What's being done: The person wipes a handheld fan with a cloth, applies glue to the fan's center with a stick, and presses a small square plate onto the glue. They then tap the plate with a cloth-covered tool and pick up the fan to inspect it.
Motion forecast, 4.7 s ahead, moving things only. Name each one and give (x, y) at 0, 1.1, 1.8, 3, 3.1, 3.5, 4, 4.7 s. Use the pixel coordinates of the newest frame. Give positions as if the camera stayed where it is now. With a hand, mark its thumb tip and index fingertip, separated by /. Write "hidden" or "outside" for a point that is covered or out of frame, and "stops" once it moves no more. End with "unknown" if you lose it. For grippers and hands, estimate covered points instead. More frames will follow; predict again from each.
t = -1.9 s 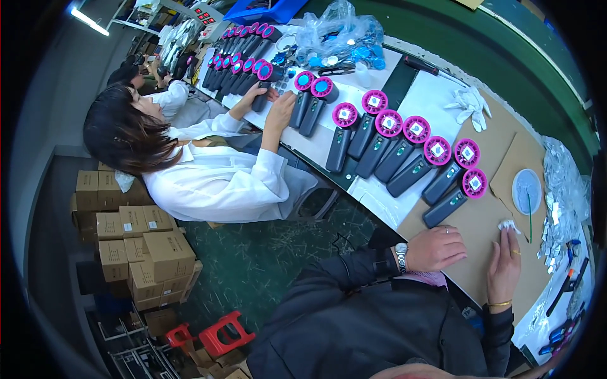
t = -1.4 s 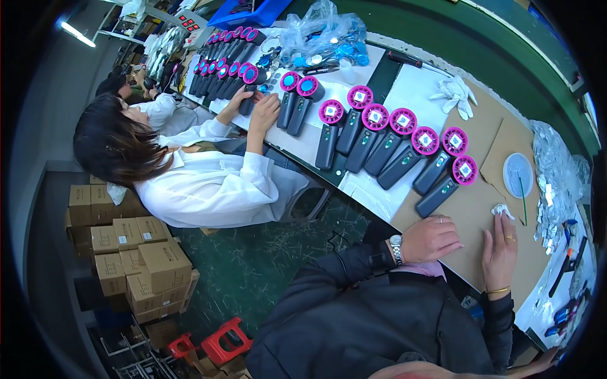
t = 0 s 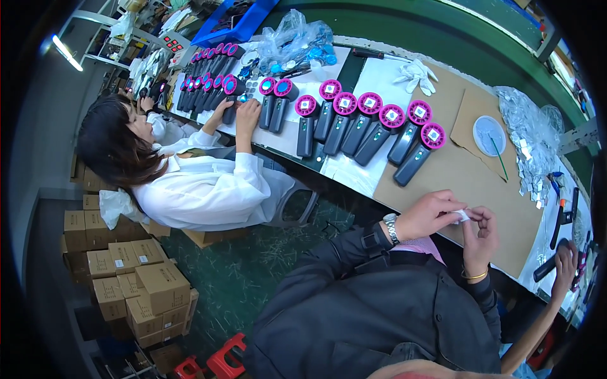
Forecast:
small white cloth: (462, 216) (464, 115) hidden hidden hidden hidden hidden hidden
left hand: (458, 219)/(463, 211) (409, 142)/(411, 143) (305, 161)/(300, 181) (296, 123)/(292, 115) (292, 122)/(287, 114) (289, 116)/(286, 108) (311, 129)/(308, 118) (313, 128)/(310, 118)
right hand: (463, 220)/(466, 215) (465, 114)/(469, 115) (485, 126)/(480, 136) (465, 201)/(466, 222) stops

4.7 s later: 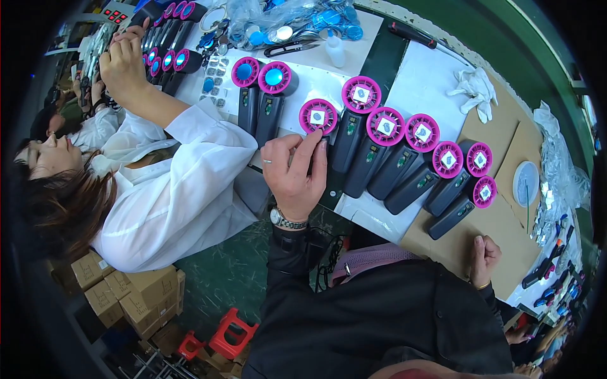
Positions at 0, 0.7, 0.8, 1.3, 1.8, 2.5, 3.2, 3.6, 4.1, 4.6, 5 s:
black and pink handheld fan: (316, 144) (314, 146) (310, 143) (299, 129) stops
left hand: (321, 144)/(319, 132) (328, 151)/(281, 121) (326, 149)/(278, 119) (351, 152)/(326, 123) (345, 135)/(356, 109) (343, 137)/(353, 112) (328, 140)/(333, 125) (324, 141)/(330, 125) stops

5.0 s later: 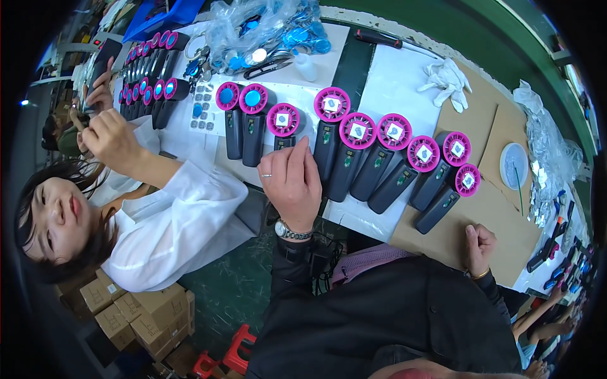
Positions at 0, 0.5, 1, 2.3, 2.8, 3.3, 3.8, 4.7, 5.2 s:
black and pink handheld fan: (326, 135) (327, 136) (316, 144) (308, 148) stops
black and pink handheld fan: (379, 160) (379, 160) (379, 160) (378, 160) (367, 165) stops
black and pink handheld fan: hidden (135, 298) (135, 298) (135, 298) (135, 298) (135, 298) (135, 298) (135, 298) (152, 295)
left hand: (307, 151)/(305, 138) (328, 151)/(313, 134) (325, 159)/(304, 142) (375, 177)/(360, 158) (371, 181)/(352, 165) (403, 185)/(392, 165) (396, 196)/(382, 188) (149, 306)/(150, 274) (141, 298)/(140, 278)
right hand: (469, 226)/(472, 244) (467, 227)/(472, 245) (468, 226)/(471, 244) (464, 226)/(470, 244) (462, 227)/(469, 246) (465, 224)/(470, 242) (471, 207)/(474, 226) (473, 196)/(477, 215) unknown

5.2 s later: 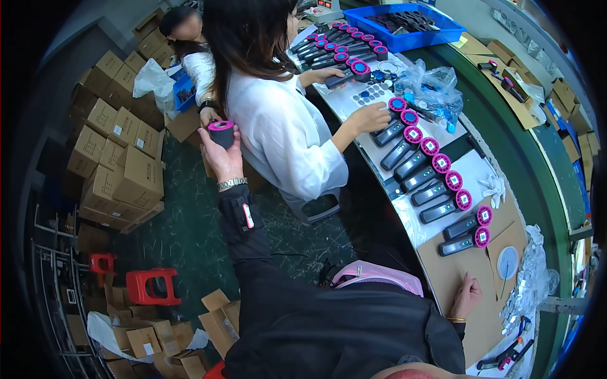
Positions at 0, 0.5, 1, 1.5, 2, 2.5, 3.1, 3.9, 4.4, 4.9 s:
black and pink handheld fan: (221, 133) (285, 157) (470, 269) (478, 345) (478, 360) (477, 366) (476, 369) (476, 374) outside outside
left hand: (197, 129)/(210, 123) (257, 173)/(233, 141) (469, 240)/(475, 214) (488, 334)/(497, 316) (514, 320)/(510, 317) (519, 328)/(517, 324) (519, 336)/(517, 331) (519, 337)/(523, 331) (477, 372)/(481, 373) (467, 365)/(471, 366)

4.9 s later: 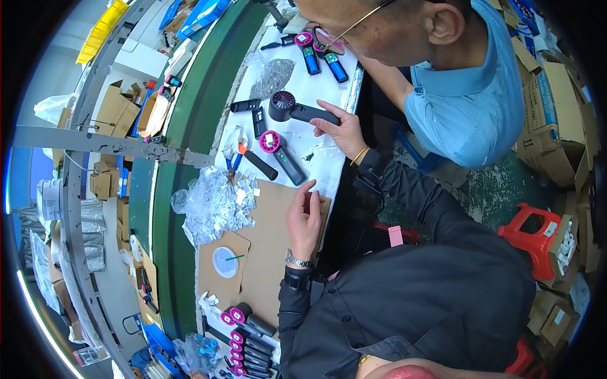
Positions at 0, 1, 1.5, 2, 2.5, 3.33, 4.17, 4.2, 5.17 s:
black and pink handheld fan: (303, 113) (303, 114) (303, 115) (303, 115) (303, 116) (316, 97) (322, 83) (324, 83) (339, 75)
left hand: (315, 195)/(313, 181) (323, 200)/(320, 188) (324, 200)/(322, 189) (325, 200)/(322, 189) (325, 200)/(322, 191) (299, 223)/(300, 219) (319, 262)/(317, 263) stops
right hand: (314, 120)/(316, 101) (313, 122)/(315, 102) (312, 122)/(315, 103) (312, 122)/(315, 103) (312, 123)/(314, 103) (331, 101)/(330, 90) (336, 90)/(339, 83) (336, 91)/(338, 84) (357, 83)/(356, 78)

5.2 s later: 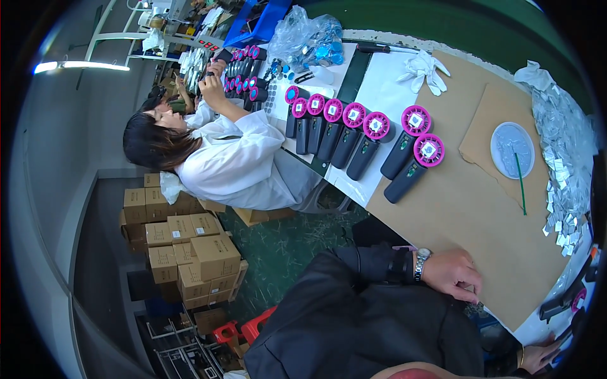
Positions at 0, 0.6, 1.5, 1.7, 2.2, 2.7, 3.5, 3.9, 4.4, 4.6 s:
black and pink handheld fan with square plate: (563, 303) (563, 303) (563, 303) (563, 303) (563, 303) (544, 340) (526, 313) (531, 292) (537, 292) (538, 295)
left hand: (468, 305)/(469, 295) (455, 275)/(460, 275) (462, 258)/(464, 258) (462, 258)/(464, 258) (467, 257)/(469, 258) (508, 301)/(520, 293) (518, 308)/(529, 299) (524, 290)/(532, 280) (525, 292)/(536, 278) (528, 296)/(539, 282)

